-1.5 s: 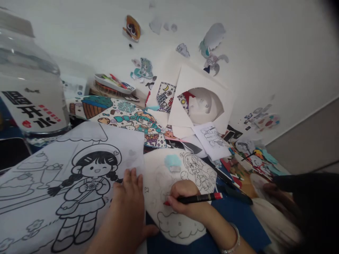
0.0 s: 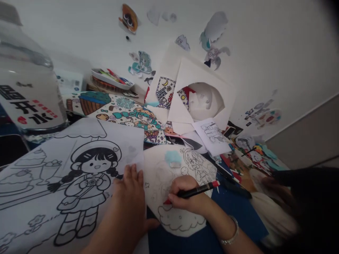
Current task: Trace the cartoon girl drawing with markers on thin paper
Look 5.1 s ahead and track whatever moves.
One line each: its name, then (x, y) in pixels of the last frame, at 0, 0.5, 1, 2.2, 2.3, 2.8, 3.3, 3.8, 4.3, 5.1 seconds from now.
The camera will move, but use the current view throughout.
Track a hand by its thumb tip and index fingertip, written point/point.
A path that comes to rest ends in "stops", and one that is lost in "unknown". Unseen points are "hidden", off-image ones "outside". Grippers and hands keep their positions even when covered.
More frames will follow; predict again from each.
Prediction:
right hand: (166, 197)/(176, 204) (169, 194)/(181, 201) (171, 193)/(183, 201) (166, 194)/(176, 202) (166, 193)/(176, 202) (169, 192)/(178, 200) (172, 188)/(184, 197) (170, 190)/(181, 199) (167, 193)/(176, 202) (169, 193)/(181, 200)

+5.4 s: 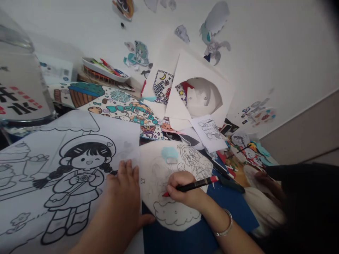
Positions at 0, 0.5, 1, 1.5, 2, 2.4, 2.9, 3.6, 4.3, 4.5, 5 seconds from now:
black and red pen: (191, 186) (190, 186) (191, 185) (192, 184) (193, 184) (192, 184) (200, 181) (203, 190) (200, 178) (199, 178) (196, 179)
right hand: (166, 188)/(177, 195) (166, 189)/(177, 196) (167, 188)/(178, 196) (168, 186)/(179, 193) (169, 184)/(180, 192) (169, 186)/(180, 193) (174, 176)/(182, 186) (179, 171)/(179, 170) (171, 180)/(182, 186) (171, 181)/(182, 186) (175, 181)/(185, 186)

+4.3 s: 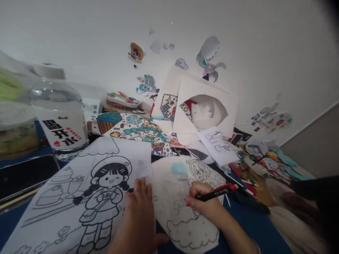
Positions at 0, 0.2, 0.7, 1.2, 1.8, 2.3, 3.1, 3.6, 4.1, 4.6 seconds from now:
black and red pen: (212, 195) (211, 195) (208, 195) (207, 195) (207, 200) (206, 202) (208, 202) (208, 202) (210, 200) (209, 199)
right hand: (183, 197)/(195, 203) (183, 198)/(194, 203) (187, 198)/(198, 203) (187, 200)/(197, 205) (183, 202)/(195, 208) (181, 205)/(193, 212) (183, 203)/(195, 210) (183, 203)/(196, 210) (185, 200)/(198, 207) (187, 199)/(199, 206)

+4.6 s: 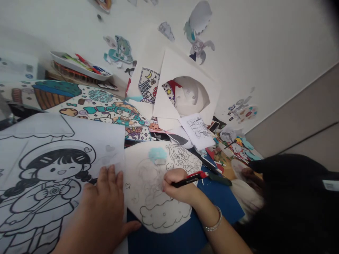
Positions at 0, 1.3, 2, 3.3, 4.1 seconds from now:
black and red pen: (185, 182) (188, 179) (185, 177) (179, 192) (181, 189)
left hand: (134, 218)/(120, 173) (141, 221)/(122, 175) (128, 212)/(120, 173) (129, 214)/(121, 173) (132, 215)/(121, 173)
right hand: (163, 184)/(175, 189) (163, 183)/(176, 188) (165, 182)/(175, 187) (153, 198)/(167, 202) (155, 196)/(168, 199)

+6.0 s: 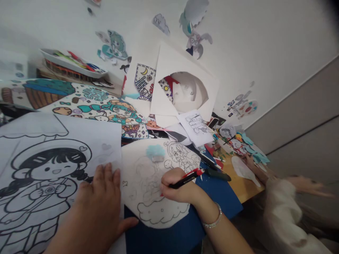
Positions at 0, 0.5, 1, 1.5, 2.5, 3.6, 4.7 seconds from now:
black and red pen: (183, 182) (183, 182) (182, 181) (182, 180) (198, 166) (168, 174) (170, 196)
small grey-white eraser: (157, 159) (157, 159) (157, 159) (157, 159) (157, 159) (157, 159) (142, 190)
right hand: (160, 188)/(173, 189) (162, 187)/(173, 189) (162, 187)/(174, 187) (162, 186)/(174, 186) (180, 155)/(181, 167) (161, 162)/(158, 157) (147, 185)/(139, 187)

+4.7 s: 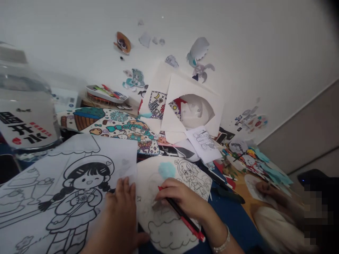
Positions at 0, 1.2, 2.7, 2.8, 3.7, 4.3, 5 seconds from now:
black and red pen: (181, 213) (188, 204) (181, 195) (180, 196) (180, 191) (190, 209) (193, 209)
small grey-white eraser: (155, 204) (170, 179) (170, 179) (170, 179) (172, 175) (171, 190) (171, 192)
right hand: (160, 200)/(153, 201) (161, 198)/(164, 199) (157, 203)/(166, 206) (157, 204)/(166, 206) (169, 180)/(168, 174) (174, 192)/(167, 193) (174, 193)/(168, 195)

